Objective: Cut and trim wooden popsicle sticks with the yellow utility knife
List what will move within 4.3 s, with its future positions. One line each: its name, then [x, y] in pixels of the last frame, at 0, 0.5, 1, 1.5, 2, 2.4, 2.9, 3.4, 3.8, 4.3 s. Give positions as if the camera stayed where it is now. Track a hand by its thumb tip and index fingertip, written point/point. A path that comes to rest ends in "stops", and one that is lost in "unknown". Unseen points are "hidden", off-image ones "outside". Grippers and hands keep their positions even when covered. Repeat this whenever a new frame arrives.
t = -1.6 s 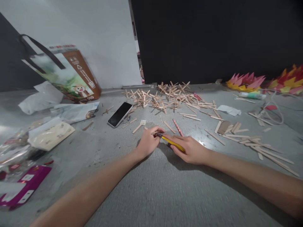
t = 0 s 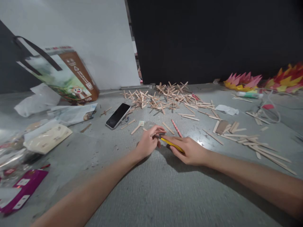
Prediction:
left hand: [157, 139]/[164, 132] [157, 137]/[157, 124] [157, 136]/[159, 126] [157, 137]/[161, 129] [157, 137]/[162, 131] [158, 138]/[163, 126] [159, 140]/[166, 126] [160, 138]/[165, 131] stops

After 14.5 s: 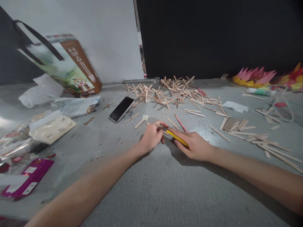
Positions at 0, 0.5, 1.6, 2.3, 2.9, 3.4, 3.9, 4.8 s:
left hand: [161, 132]/[168, 128] [161, 132]/[168, 128] [161, 132]/[168, 128] [161, 134]/[168, 128] [163, 129]/[164, 121] [164, 126]/[164, 121] [164, 127]/[164, 121] [164, 129]/[164, 124]

